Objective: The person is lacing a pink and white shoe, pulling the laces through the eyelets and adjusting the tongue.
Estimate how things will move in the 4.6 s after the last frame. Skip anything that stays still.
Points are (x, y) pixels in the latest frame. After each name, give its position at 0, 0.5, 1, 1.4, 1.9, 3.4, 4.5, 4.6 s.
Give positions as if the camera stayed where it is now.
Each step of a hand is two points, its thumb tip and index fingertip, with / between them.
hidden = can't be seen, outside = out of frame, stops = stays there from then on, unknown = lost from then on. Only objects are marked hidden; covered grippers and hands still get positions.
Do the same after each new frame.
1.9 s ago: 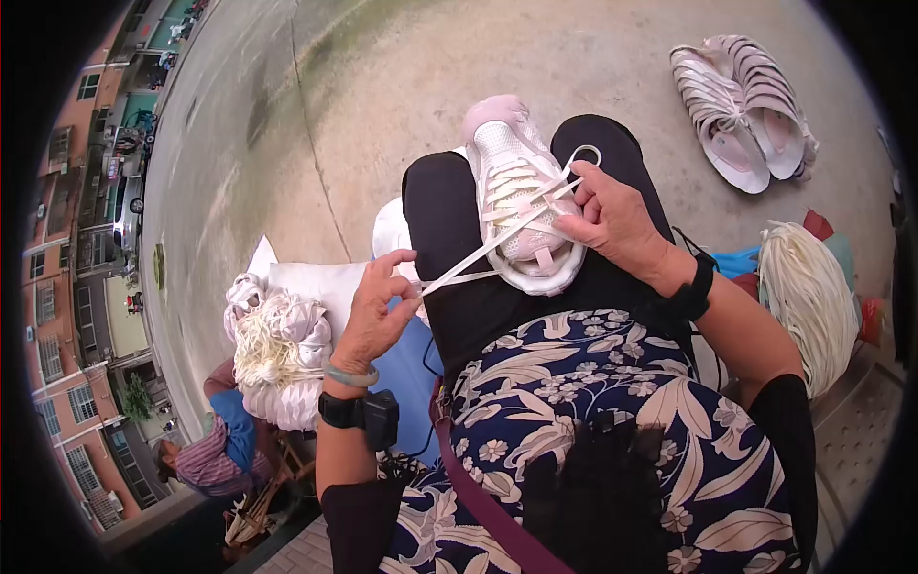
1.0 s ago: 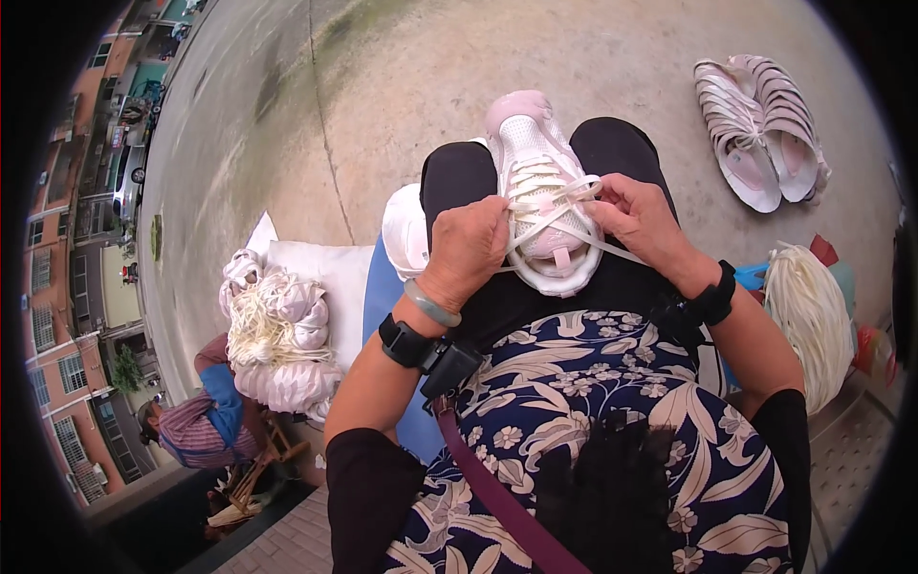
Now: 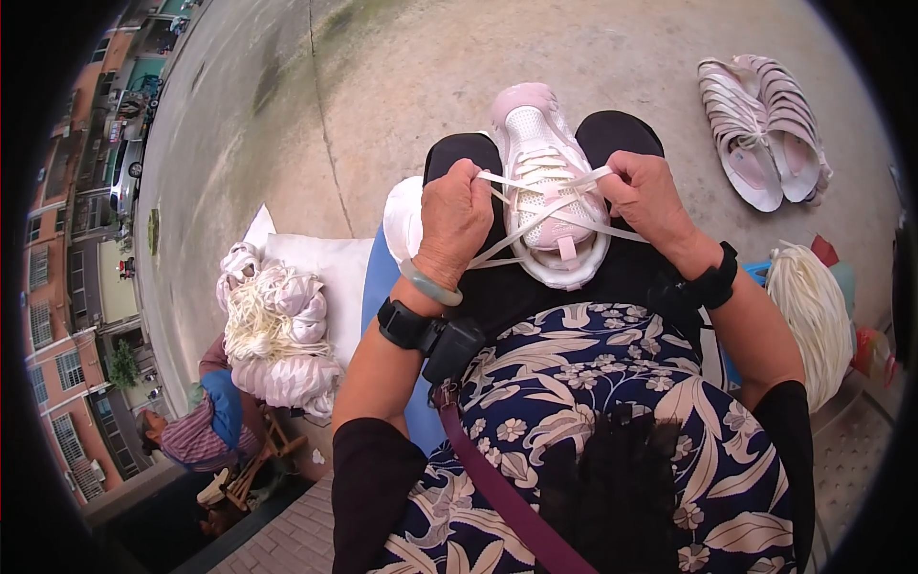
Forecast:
pink and white shoe upper: (546, 185) (547, 186) (548, 187) (549, 187) (547, 188) (548, 189) (547, 166) (547, 166)
left hand: (477, 175)/(479, 186) (489, 199)/(481, 195) (495, 236)/(490, 205) (485, 224)/(488, 207) (492, 225)/(494, 217) (413, 233)/(421, 234) (578, 221)/(578, 228) (578, 220)/(578, 227)
right hand: (604, 177)/(611, 191) (613, 247)/(621, 227) (665, 217)/(658, 210) (664, 211)/(659, 204) (671, 211)/(667, 203) (721, 216)/(712, 202) (604, 192)/(598, 192) (602, 190)/(596, 189)

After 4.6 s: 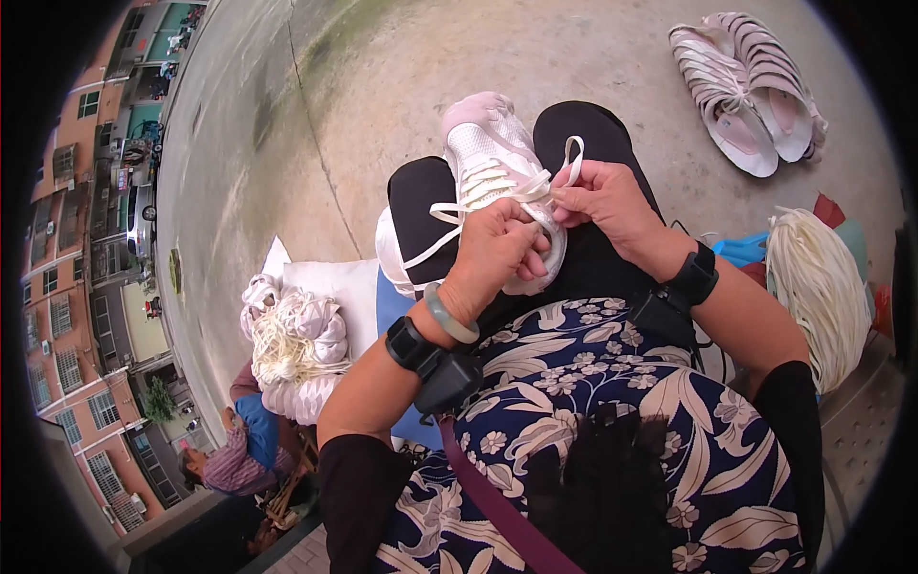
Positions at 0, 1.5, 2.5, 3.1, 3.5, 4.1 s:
pink and white shoe upper: (496, 175) (501, 173) (511, 194) (520, 191) (511, 184) (511, 182)
white shoelace: (514, 189) (505, 189) (498, 211) (507, 203) (489, 210) (478, 204)
left hand: (535, 223)/(537, 230) (543, 217)/(549, 230) (460, 252)/(458, 235) (367, 276)/(367, 274) (412, 235)/(416, 255) (448, 211)/(455, 220)
right hand: (555, 189)/(551, 189) (567, 161)/(564, 166) (560, 186)/(568, 202) (589, 165)/(591, 172) (506, 253)/(505, 258) (505, 241)/(504, 247)

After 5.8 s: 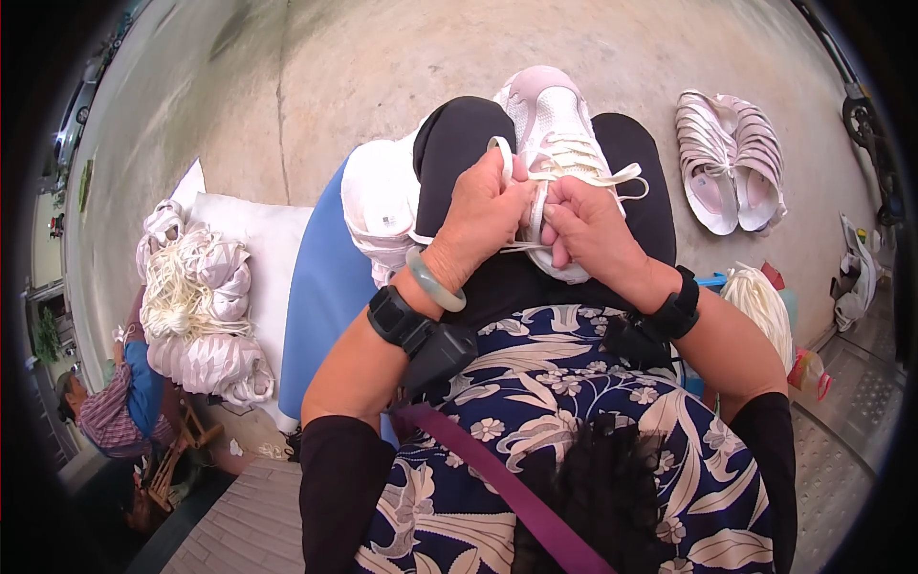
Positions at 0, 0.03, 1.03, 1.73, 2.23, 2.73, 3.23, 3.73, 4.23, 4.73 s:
pink and white shoe upper: (556, 165) (556, 166) (560, 174) (555, 167) (551, 165) (582, 190) hidden hidden hidden hidden
pink and white shoe upper: (382, 191) (382, 191) (387, 192) (385, 107) (370, 126) (541, 185) (573, 171) (579, 167) (568, 180) (570, 178)
left hand: (529, 181)/(526, 183) (524, 179)/(524, 183) (359, 214)/(350, 218) (270, 102)/(270, 138) (332, 213)/(344, 188) (526, 283)/(506, 212) (583, 268)/(588, 243) (583, 284)/(588, 253) (532, 203)/(509, 214) (520, 208)/(497, 214)
right hand: (553, 207)/(547, 216) (555, 212)/(551, 221) (644, 220)/(645, 231) (616, 197)/(625, 200) (615, 185)/(620, 200) (607, 178)/(610, 192) (631, 208)/(620, 201) (588, 256)/(627, 189) (602, 231)/(627, 172) (605, 230)/(614, 179)

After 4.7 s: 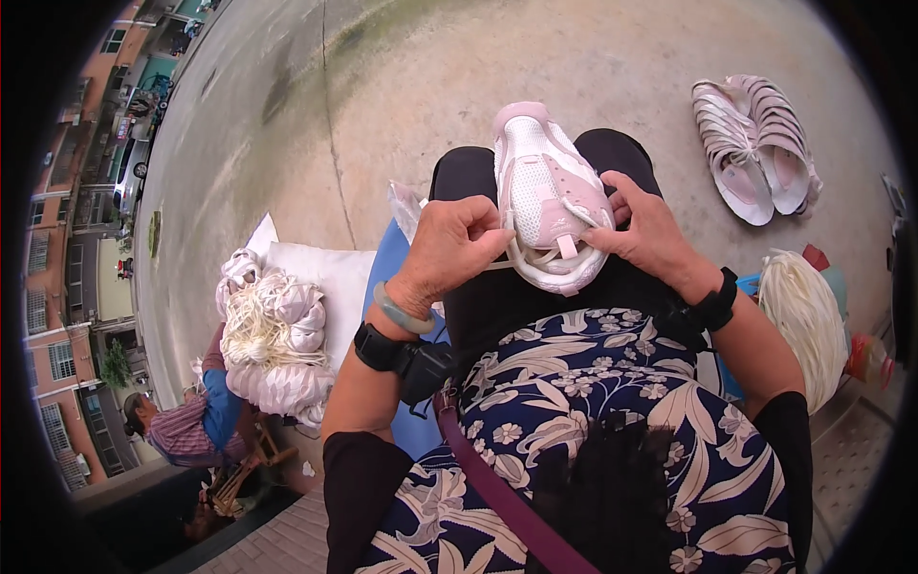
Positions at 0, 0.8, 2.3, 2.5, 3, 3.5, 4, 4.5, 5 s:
pink and white shoe upper: (548, 195) (551, 191) (542, 201) (507, 217) (430, 216) (499, 212) (548, 205) (542, 188) (536, 179)
left hand: (507, 230)/(489, 237) (513, 136)/(507, 136) (475, 191)/(467, 202) (439, 201)/(436, 209) (390, 171)/(384, 185) (436, 221)/(444, 207) (498, 266)/(494, 275) (521, 238)/(497, 216) (514, 239)/(504, 193)
right hand: (590, 235)/(602, 187) (595, 232)/(599, 187) (586, 254)/(590, 173) (566, 269)/(538, 190) (491, 283)/(466, 227) (553, 266)/(559, 192) (604, 275)/(606, 193) (603, 213)/(599, 168) (579, 239)/(578, 186)

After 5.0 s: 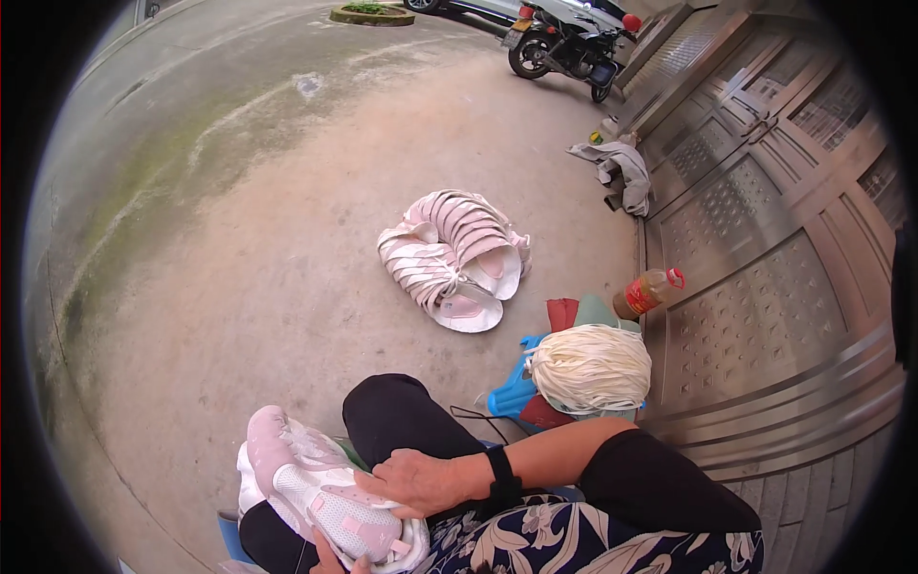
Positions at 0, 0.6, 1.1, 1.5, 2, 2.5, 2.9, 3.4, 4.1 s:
pink and white shoe upper: (327, 495) (302, 474) (333, 491) (340, 493) (337, 495) stops
white shoelace: hidden hidden hidden hidden hidden (534, 358) (448, 420) (449, 533) (344, 498)
left hand: (363, 559)/(318, 527) (365, 561)/(313, 508) (369, 549)/(309, 502) (372, 548)/(308, 506) (364, 548)/(303, 507) (363, 549)/(300, 511) (384, 548)/(310, 495) (465, 546)/(429, 487) outside
right hand: (395, 512)/(360, 477) (390, 504)/(357, 476) (398, 507)/(367, 475) (524, 390)/(522, 388) (551, 366)/(551, 365) (541, 361)/(541, 359) (456, 421)/(468, 419) (470, 537)/(482, 535) (466, 335)/(473, 340)

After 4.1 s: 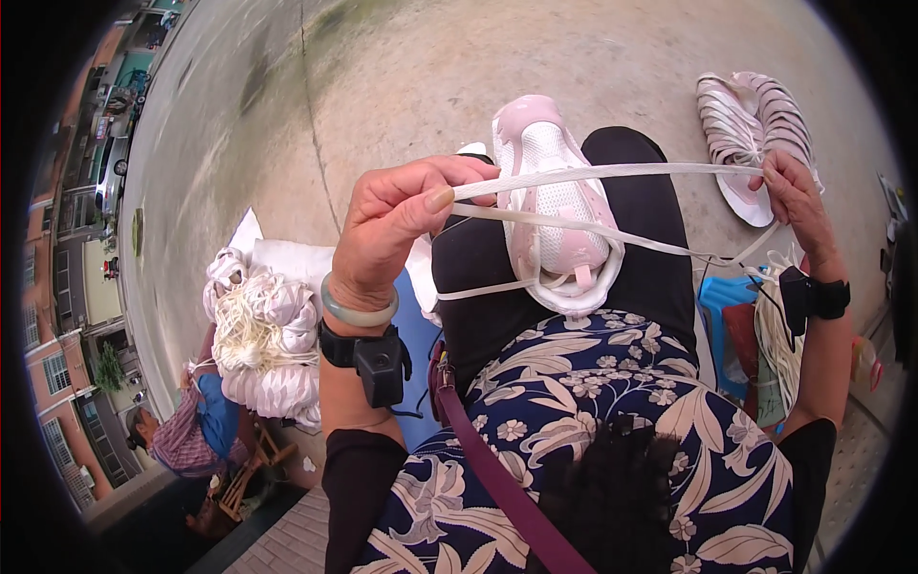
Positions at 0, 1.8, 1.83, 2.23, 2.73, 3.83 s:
white shoelace: (588, 172) (568, 168) (561, 177) (619, 192) (582, 210) (563, 178)
left hand: (440, 193)/(439, 227) (502, 196)/(491, 219) (504, 202)/(495, 223) (545, 240)/(537, 247) (573, 223)/(569, 221) (548, 186)/(537, 179)
right hand: (770, 168)/(769, 181) (608, 159)/(611, 163) (614, 160)/(616, 163) (678, 152)/(680, 153) (583, 215)/(577, 210) (587, 177)/(589, 178)

